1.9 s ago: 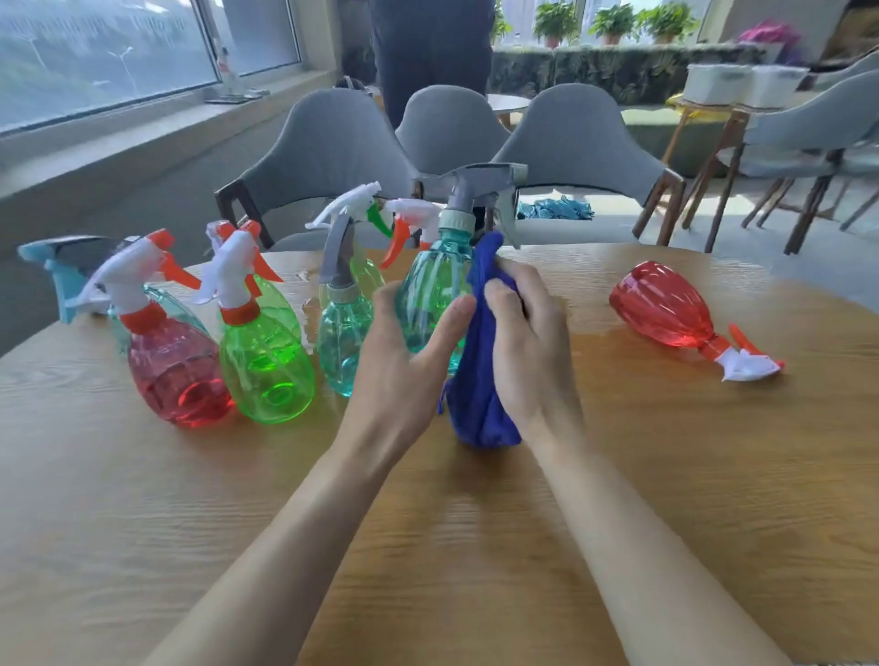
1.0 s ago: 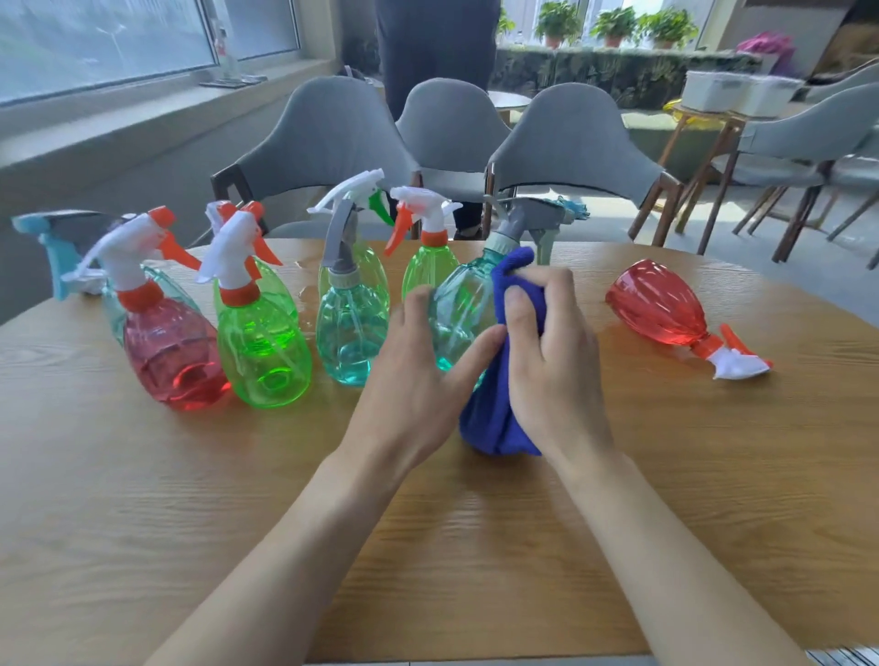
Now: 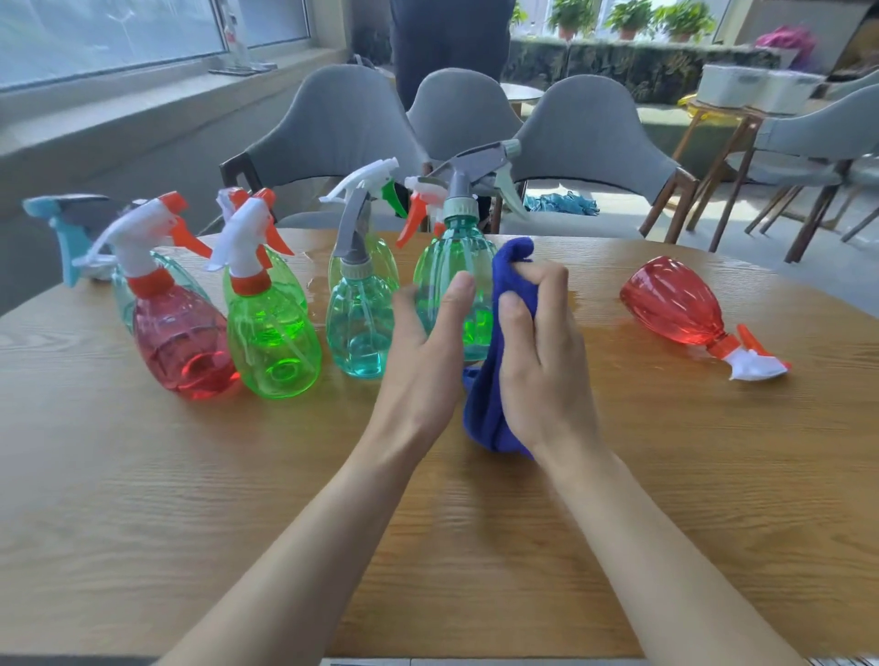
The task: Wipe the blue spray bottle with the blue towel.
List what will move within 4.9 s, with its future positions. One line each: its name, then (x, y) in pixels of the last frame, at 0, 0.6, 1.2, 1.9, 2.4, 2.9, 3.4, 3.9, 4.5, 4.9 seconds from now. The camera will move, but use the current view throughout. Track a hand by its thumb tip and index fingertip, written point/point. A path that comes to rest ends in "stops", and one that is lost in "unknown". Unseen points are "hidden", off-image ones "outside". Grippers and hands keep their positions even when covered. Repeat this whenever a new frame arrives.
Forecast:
translucent blue spray bottle with grey head: (457, 264) (456, 266) (473, 273) (500, 312) (479, 279) (467, 262) (466, 265) (504, 287) (505, 290) (492, 268)
blue towel: (492, 373) (491, 323) (504, 400) (520, 398) (506, 396) (502, 408) (496, 399) (537, 395) (527, 409) (518, 399)
left hand: (467, 265)/(438, 274) (473, 279)/(429, 253) (455, 259)/(468, 273) (467, 302)/(485, 313) (457, 278)/(455, 297) (432, 259)/(447, 284) (437, 265)/(447, 292) (464, 271)/(488, 280) (454, 271)/(479, 291) (496, 276)/(459, 260)
right hand: (510, 297)/(504, 284) (488, 332)/(487, 269) (527, 306)/(516, 323) (544, 289)/(533, 281) (522, 293)/(524, 309) (520, 301)/(501, 319) (514, 310)/(500, 302) (555, 286)/(534, 285) (517, 280)/(524, 285) (522, 287)/(528, 269)

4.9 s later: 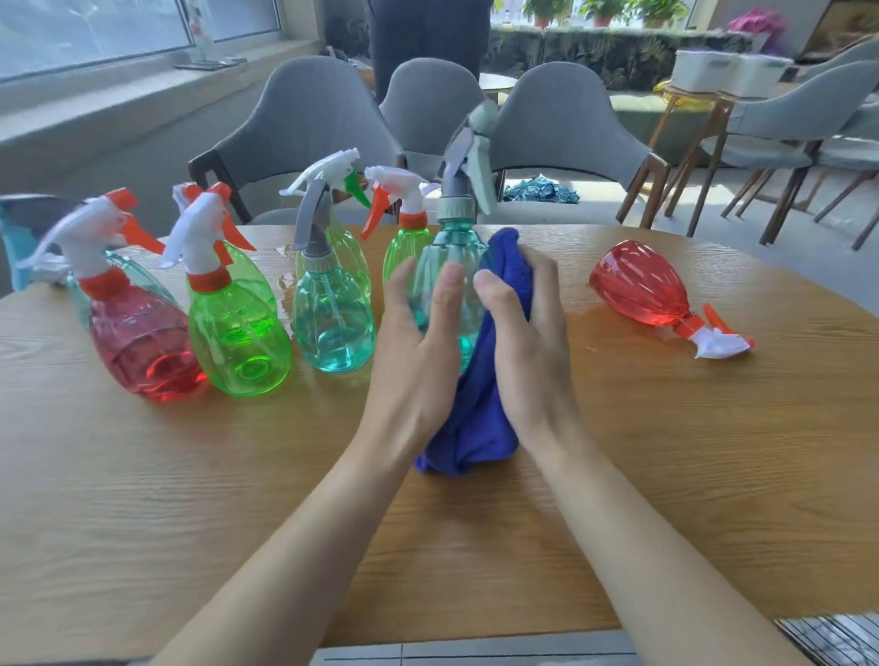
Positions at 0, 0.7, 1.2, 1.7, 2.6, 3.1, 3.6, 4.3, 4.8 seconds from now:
translucent blue spray bottle with grey head: (450, 255) (468, 288) (474, 288) (441, 266) (431, 282) (438, 288) (452, 291) (459, 264) (482, 290)
blue towel: (481, 384) (505, 379) (505, 383) (478, 375) (467, 386) (482, 393) (489, 391) (502, 384) (517, 389)
left hand: (451, 262)/(420, 250) (490, 289)/(473, 280) (498, 300)/(476, 284) (460, 267)/(446, 264) (410, 244)/(419, 245) (410, 254)/(425, 253) (419, 254)/(438, 243) (461, 268)/(433, 258) (452, 273)/(472, 292)
right hand: (479, 273)/(487, 255) (530, 273)/(499, 247) (526, 274)/(501, 252) (501, 284)/(482, 268) (487, 292)/(475, 291) (496, 280)/(485, 293) (502, 272)/(492, 292) (515, 257)/(499, 285) (524, 257)/(512, 291)

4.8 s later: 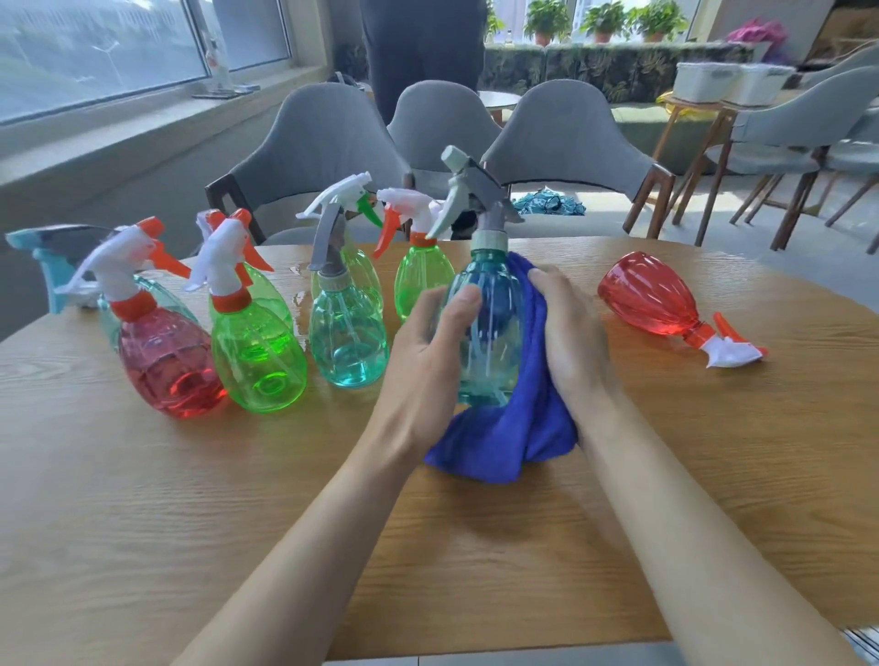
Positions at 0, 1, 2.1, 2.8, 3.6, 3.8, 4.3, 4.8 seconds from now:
translucent blue spray bottle with grey head: (492, 305) (451, 283) (438, 287) (436, 294) (440, 290) (457, 292) (471, 302) (461, 293)
blue towel: (529, 401) (492, 419) (477, 419) (472, 418) (471, 420) (486, 428) (500, 430) (492, 429)
left hand: (463, 290)/(482, 307) (437, 253)/(468, 299) (458, 293)/(447, 313) (416, 263)/(435, 269) (413, 277)/(421, 280) (438, 280)/(443, 307) (447, 272)/(464, 292) (422, 264)/(446, 274)
right hand: (532, 272)/(521, 306) (505, 284)/(471, 285) (490, 287)/(472, 265) (486, 292)/(466, 292) (479, 297)/(469, 308) (497, 288)/(483, 310) (508, 286)/(478, 287) (502, 283)/(464, 287)

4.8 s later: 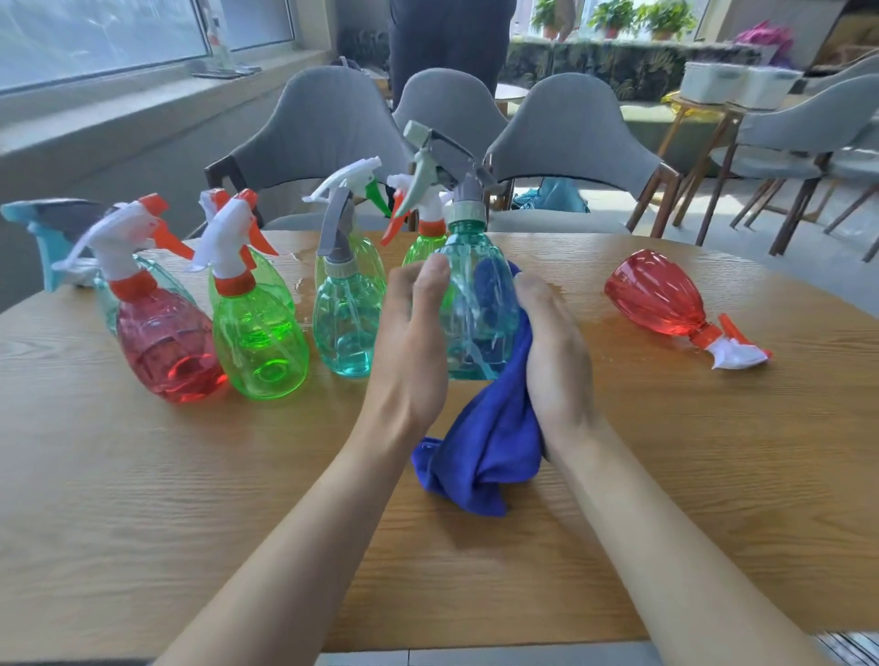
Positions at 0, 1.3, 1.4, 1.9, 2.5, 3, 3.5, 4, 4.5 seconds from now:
translucent blue spray bottle with grey head: (474, 284) (473, 294) (460, 294) (467, 294) (455, 293) (463, 300) (468, 298) (449, 290) (459, 291)
blue towel: (501, 423) (493, 430) (483, 430) (488, 432) (489, 434) (500, 431) (492, 426) (480, 425) (484, 427)
left hand: (436, 252)/(458, 264) (457, 261)/(463, 311) (434, 254)/(450, 298) (445, 257)/(453, 291) (474, 274)/(457, 296) (488, 286)/(462, 300) (440, 267)/(444, 297) (400, 259)/(429, 276) (428, 264)/(444, 286)
right hand: (516, 274)/(478, 278) (514, 283)/(498, 321) (506, 290)/(491, 323) (510, 290)/(495, 325) (524, 296)/(509, 311) (536, 290)/(509, 317) (524, 296)/(499, 306) (504, 292)/(468, 295) (507, 287)/(467, 291)

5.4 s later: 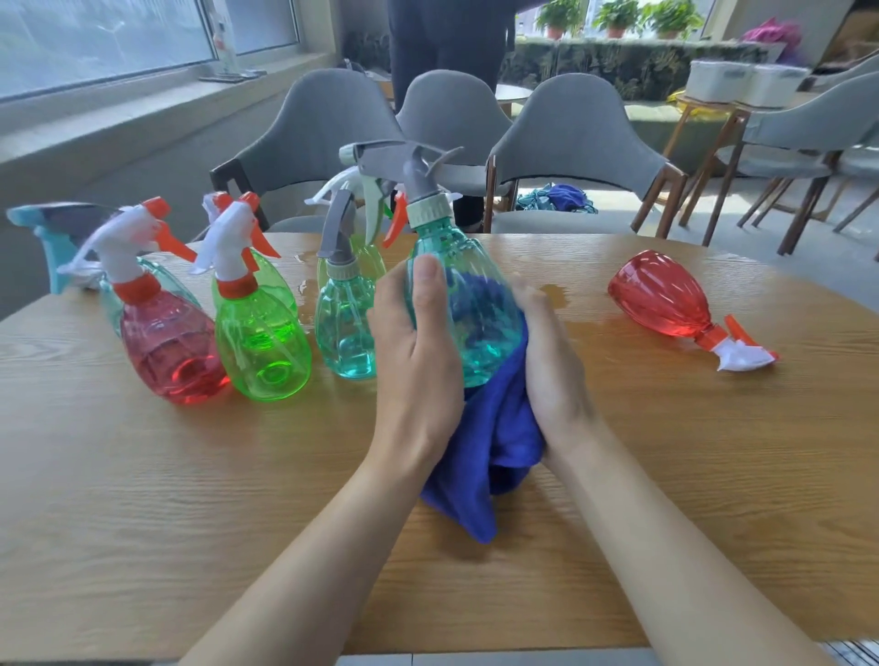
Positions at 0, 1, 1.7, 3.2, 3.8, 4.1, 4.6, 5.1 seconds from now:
translucent blue spray bottle with grey head: (461, 286) (426, 302) (442, 301) (401, 301) (394, 304) (418, 307) (420, 314) (461, 330)
blue towel: (490, 433) (468, 421) (479, 451) (492, 447) (487, 447) (487, 439) (514, 411) (510, 439)
left hand: (420, 258)/(444, 252) (465, 278)/(448, 293) (414, 252)/(401, 255) (420, 259)/(396, 260) (421, 260)/(394, 251) (453, 271)/(426, 271) (450, 273)/(440, 276) (487, 298)/(496, 287)
right hand: (501, 268)/(471, 272) (486, 301)/(459, 290) (500, 303)/(462, 328) (491, 326)/(480, 363) (490, 329)/(478, 357) (487, 318)/(461, 341) (521, 290)/(511, 303) (507, 284)/(470, 290)

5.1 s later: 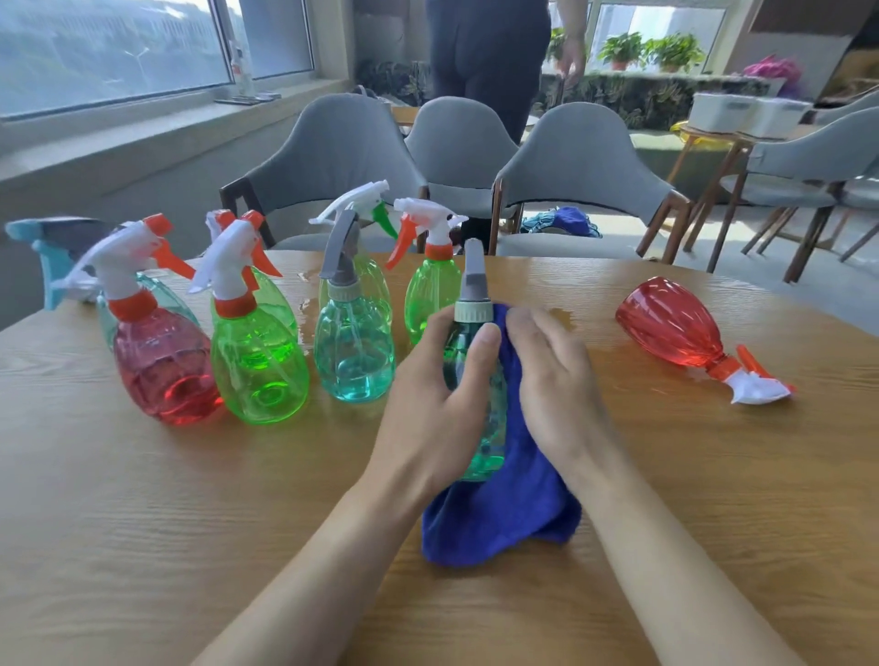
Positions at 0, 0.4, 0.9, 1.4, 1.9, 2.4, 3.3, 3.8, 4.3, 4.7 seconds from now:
translucent blue spray bottle with grey head: (464, 357) (448, 354) (465, 353) (474, 361) (461, 351) (466, 355) (467, 356) (465, 347) (462, 343) (451, 337)
blue towel: (514, 474) (514, 431) (503, 414) (515, 420) (514, 415) (497, 422) (499, 425) (510, 433) (505, 420) (490, 399)
left hand: (492, 325)/(501, 313) (471, 322)/(462, 304) (479, 345)/(481, 299) (498, 358)/(475, 320) (488, 348)/(460, 298) (495, 361)/(471, 289) (502, 366)/(467, 294) (487, 351)/(477, 285) (445, 337)/(442, 283) (452, 343)/(461, 275)
right hand: (513, 310)/(474, 315) (539, 307)/(513, 308) (508, 290)/(492, 263) (528, 258)/(521, 314) (552, 301)/(548, 280) (498, 304)/(502, 290) (495, 275)/(481, 262) (526, 299)/(523, 310) (525, 299)/(511, 301) (502, 273)/(498, 246)

